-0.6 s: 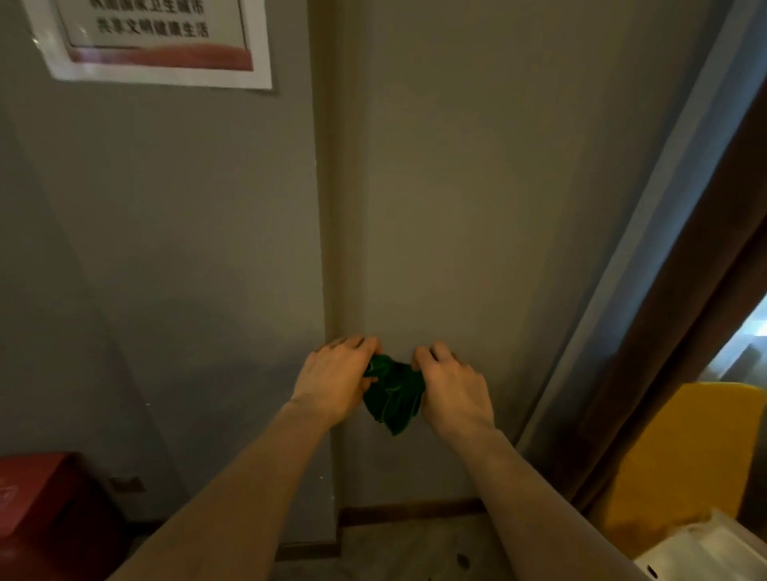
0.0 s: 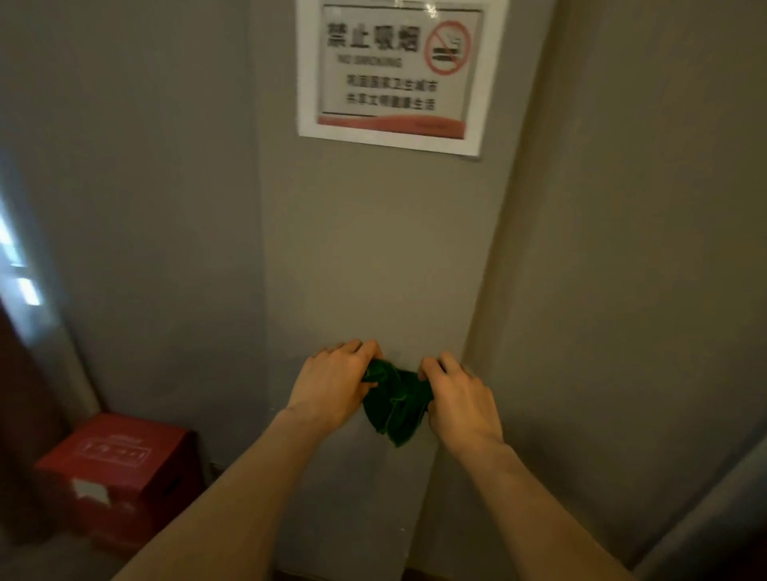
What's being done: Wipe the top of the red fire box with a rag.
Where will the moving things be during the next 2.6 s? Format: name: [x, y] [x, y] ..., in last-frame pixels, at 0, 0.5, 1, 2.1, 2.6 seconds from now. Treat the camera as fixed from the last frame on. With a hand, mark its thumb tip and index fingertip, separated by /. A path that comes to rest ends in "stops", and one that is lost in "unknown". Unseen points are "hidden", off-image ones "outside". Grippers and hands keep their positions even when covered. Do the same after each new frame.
dark green rag: [395, 401] [142, 355] [21, 373] [113, 425] [127, 450]
left hand: [376, 379]/[375, 359] [121, 343]/[115, 323] outside [92, 435]/[96, 421] [122, 461]/[111, 436]
right hand: [434, 403]/[426, 376] [193, 348]/[175, 330] [79, 362]/[56, 345] [137, 421]/[127, 413] [136, 454]/[129, 434]

